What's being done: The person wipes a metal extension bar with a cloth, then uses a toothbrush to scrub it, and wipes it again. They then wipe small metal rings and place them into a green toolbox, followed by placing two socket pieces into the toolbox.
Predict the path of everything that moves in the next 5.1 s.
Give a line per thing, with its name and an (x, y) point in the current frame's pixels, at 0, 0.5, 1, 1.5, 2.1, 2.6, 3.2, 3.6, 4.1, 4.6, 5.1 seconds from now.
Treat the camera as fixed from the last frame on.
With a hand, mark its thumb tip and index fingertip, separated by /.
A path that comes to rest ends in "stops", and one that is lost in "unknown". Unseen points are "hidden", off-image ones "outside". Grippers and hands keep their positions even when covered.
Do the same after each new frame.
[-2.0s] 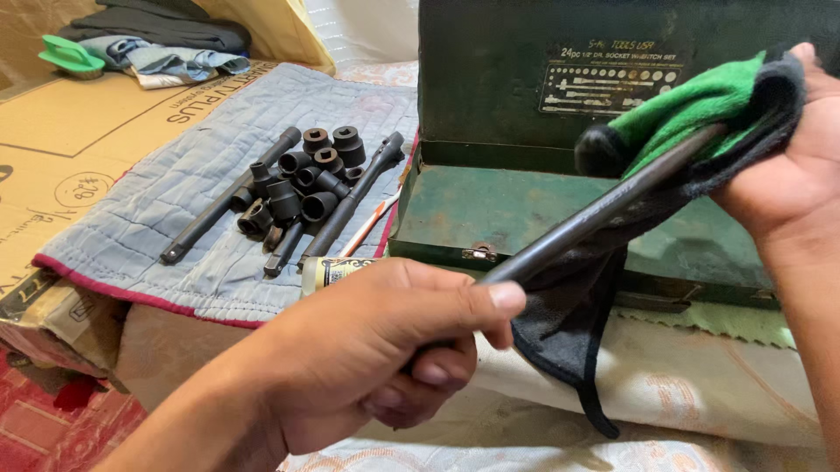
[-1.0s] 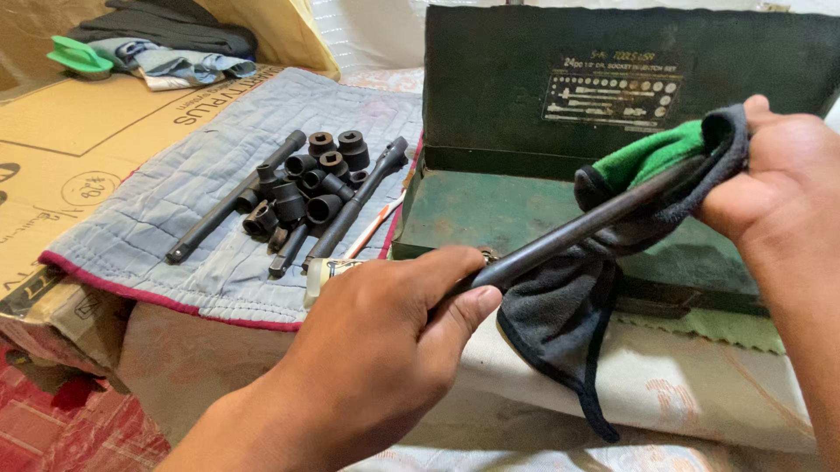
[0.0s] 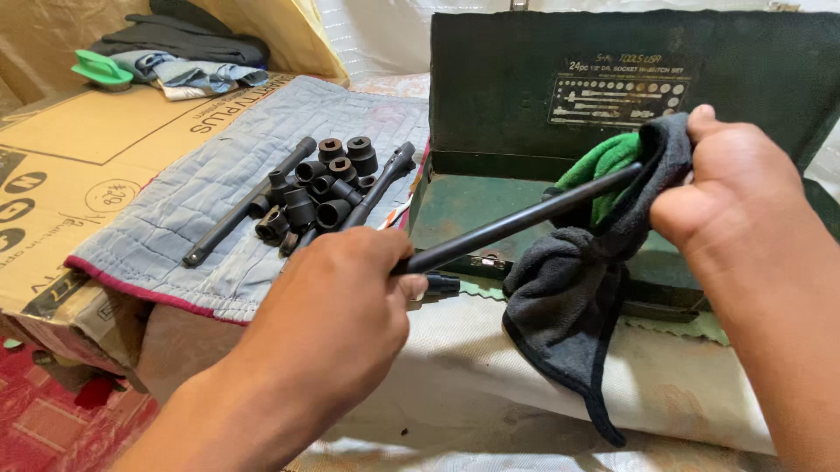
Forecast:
long black metal extension bar: (466, 243) (486, 277) (488, 275) (495, 268) (503, 254) (500, 261) (492, 273) (484, 277) (487, 259) (485, 257) (492, 255)
green and dark grey cloth: (597, 243) (606, 237) (609, 239) (611, 238) (632, 215) (614, 241) (606, 250) (610, 248) (608, 242) (613, 240) (617, 238)
left hand: (424, 277)/(401, 287) (456, 310)/(402, 364) (428, 327)/(413, 336) (420, 330)/(408, 334) (415, 334)/(408, 358) (416, 336)/(406, 362) (428, 334)/(411, 354) (418, 338)/(403, 356) (415, 328)/(402, 348) (418, 318)/(406, 327) (423, 316)/(409, 336)
right hand: (715, 108)/(688, 110) (740, 91)/(692, 90) (719, 107)/(680, 101) (715, 114)/(683, 96) (759, 58)/(718, 54) (674, 78)/(661, 114) (669, 110)/(644, 137) (645, 126)/(641, 137) (665, 108)/(645, 121) (660, 107)/(674, 127) (670, 94)/(695, 117)

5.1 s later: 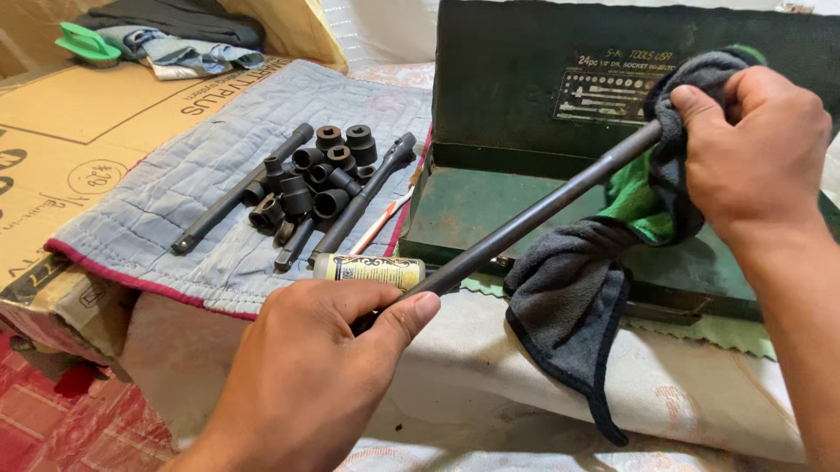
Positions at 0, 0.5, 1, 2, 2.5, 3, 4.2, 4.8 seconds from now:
long black metal extension bar: (492, 245) (483, 246) (497, 247) (512, 257) (513, 220) (491, 207) (419, 217) (427, 234)
green and dark grey cloth: (617, 232) (612, 235) (620, 223) (596, 216) (591, 229) (604, 275) (615, 346) (615, 346)
left hand: (422, 304)/(406, 325) (420, 304)/(403, 322) (433, 308)/(416, 333) (461, 295)/(455, 361) (463, 272)/(459, 340) (463, 294)/(428, 355) (451, 248)/(437, 325) (461, 239)/(485, 292)
right hand: (679, 86)/(702, 111) (666, 97)/(655, 117) (684, 86)/(708, 124) (690, 68)/(645, 79) (702, 73)/(646, 86) (656, 220)/(664, 246) (621, 214)/(627, 218) (431, 195)/(413, 230)

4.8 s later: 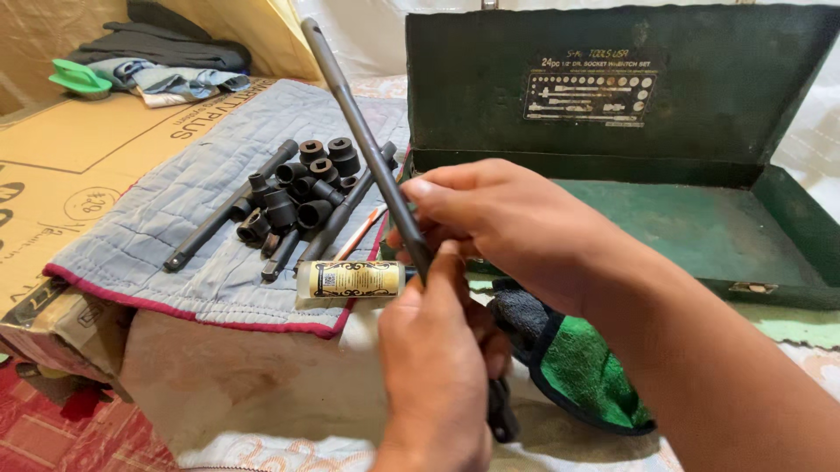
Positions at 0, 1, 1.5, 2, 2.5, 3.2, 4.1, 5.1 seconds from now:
long black metal extension bar: (409, 233) (650, 216) (629, 239) (565, 270) (542, 245) (559, 203) (558, 192) (498, 170)
green and dark grey cloth: (577, 357) (633, 345) (516, 257) (467, 274) (470, 273) (385, 244) (409, 299) (450, 296)
left hand: (442, 237)/(468, 286) (628, 303)/(556, 306) (390, 157)/(427, 163) (406, 150)/(405, 153) (360, 120)/(392, 153) (145, 91)/(244, 93) (307, 156)/(346, 194) (403, 206)/(382, 189)
right hand: (410, 196)/(397, 231) (634, 230)/(661, 252) (620, 255)/(653, 280) (545, 275)/(570, 300) (538, 246)/(565, 291) (572, 215)/(582, 229) (599, 206)/(611, 197) (502, 174)/(504, 225)

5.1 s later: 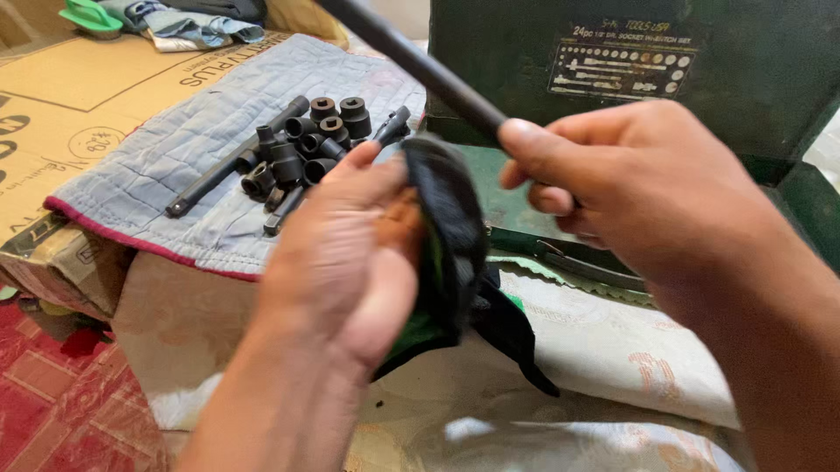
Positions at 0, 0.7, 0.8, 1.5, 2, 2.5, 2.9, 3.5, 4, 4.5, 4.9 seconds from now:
long black metal extension bar: (505, 131) (560, 86) (591, 78) (577, 122) (519, 152) (537, 167) (562, 158) (593, 155) (591, 175) (595, 180) (590, 182)
green and dark grey cloth: (444, 262) (472, 259) (471, 246) (350, 171) (337, 184) (337, 209) (354, 245) (479, 294) (416, 418) stops
white and orange toothbrush: (380, 185) (380, 185) (380, 185) (380, 185) (380, 185) (380, 185) (380, 185) (380, 185) (380, 185) (374, 187) (373, 164)
left hand: (402, 164)/(382, 147) (479, 138)/(487, 184) (499, 151)/(496, 210) (171, 33)/outside outside outside/(240, 63) (239, 86)/(288, 112) (481, 261)/(462, 253) (392, 149)/(381, 174) (373, 190)/(364, 173) (370, 185)/(352, 188)
right hand: (510, 134)/(507, 192) (552, 121)/(555, 139) (575, 108)/(562, 121) (572, 164)/(588, 155) (517, 188)/(531, 185) (538, 199)/(544, 185) (555, 188)/(569, 173) (577, 180)/(597, 172) (575, 197)/(596, 190) (579, 201)/(600, 194) (581, 203)/(601, 195)

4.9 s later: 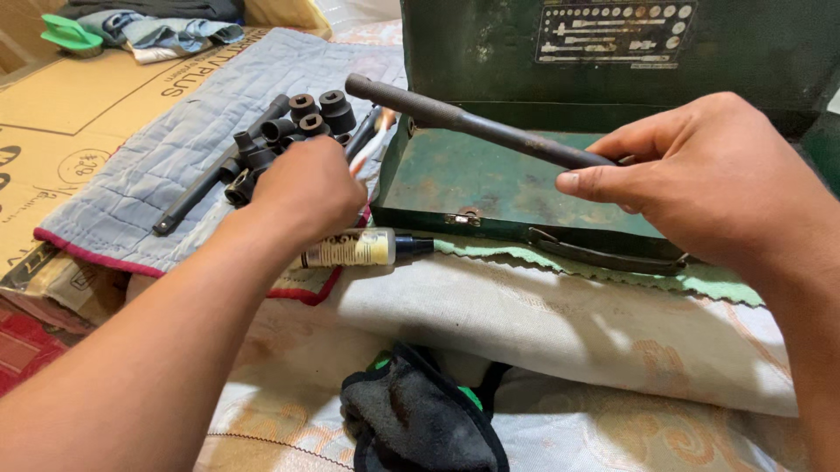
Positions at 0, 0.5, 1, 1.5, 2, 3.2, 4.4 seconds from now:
long black metal extension bar: (584, 161) (592, 152) (569, 163) (550, 164) (539, 172) (537, 181) (526, 183)
white and orange toothbrush: (357, 160) (287, 87) (253, 143) (224, 142) (241, 146) (320, 186) (238, 118)
left hand: (355, 183)/(338, 188) (292, 103)/(310, 151) (285, 134)/(300, 193) (259, 140)/(276, 172) (272, 140)/(285, 176) (336, 192)/(349, 209) (255, 139)/(286, 152)
right hand: (575, 186)/(598, 174) (577, 178)/(602, 169) (556, 186)/(574, 185) (532, 181)/(572, 210) (530, 176)/(573, 216) (525, 161)/(538, 221) (509, 164)/(522, 223)

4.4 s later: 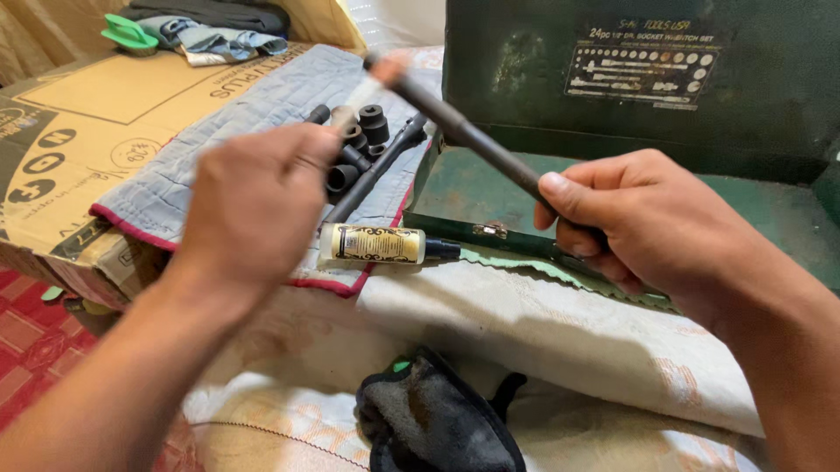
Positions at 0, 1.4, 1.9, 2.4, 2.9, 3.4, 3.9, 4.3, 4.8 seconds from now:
long black metal extension bar: (558, 201) (561, 203) (552, 204) (567, 203) (565, 209) (569, 214) (574, 218) stops
white and orange toothbrush: (344, 118) (417, 165) (420, 166) (423, 167) (421, 175) (417, 170) (429, 173) (379, 127) (340, 99)
left hand: (321, 142)/(343, 156) (384, 192)/(385, 208) (381, 196)/(397, 201) (396, 187)/(399, 197) (393, 198)/(396, 213) (385, 196)/(391, 207) (396, 202)/(402, 223) (357, 153)/(362, 180) (329, 107)/(327, 155)
right hand: (543, 182)/(551, 237) (546, 190)/(543, 238) (533, 204)/(542, 220) (537, 181)/(547, 217) (539, 181)/(545, 233) (536, 181)/(546, 231) (539, 190)/(550, 219) (546, 191)/(540, 228) (549, 184)/(543, 226)

